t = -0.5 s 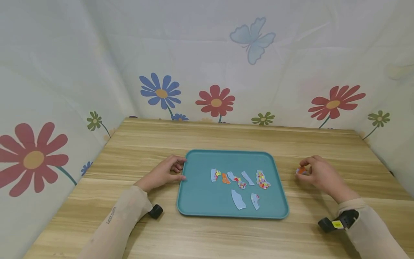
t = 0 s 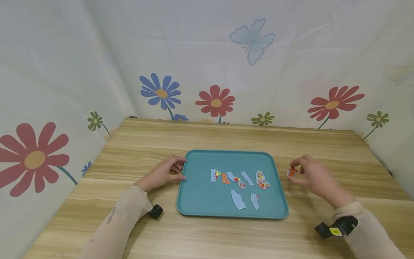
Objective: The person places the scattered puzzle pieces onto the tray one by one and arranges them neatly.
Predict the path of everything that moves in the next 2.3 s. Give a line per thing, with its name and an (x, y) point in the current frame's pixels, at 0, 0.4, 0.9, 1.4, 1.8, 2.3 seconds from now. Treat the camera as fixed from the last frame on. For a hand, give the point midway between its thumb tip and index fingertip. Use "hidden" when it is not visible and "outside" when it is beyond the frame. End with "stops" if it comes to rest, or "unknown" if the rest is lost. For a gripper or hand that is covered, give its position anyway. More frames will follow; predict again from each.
orange and blue puzzle piece: (292, 172) (282, 179) (274, 188) (269, 196) (267, 200) hidden
right hand: (283, 172) (274, 179) (266, 188) (261, 195) (259, 198) unknown

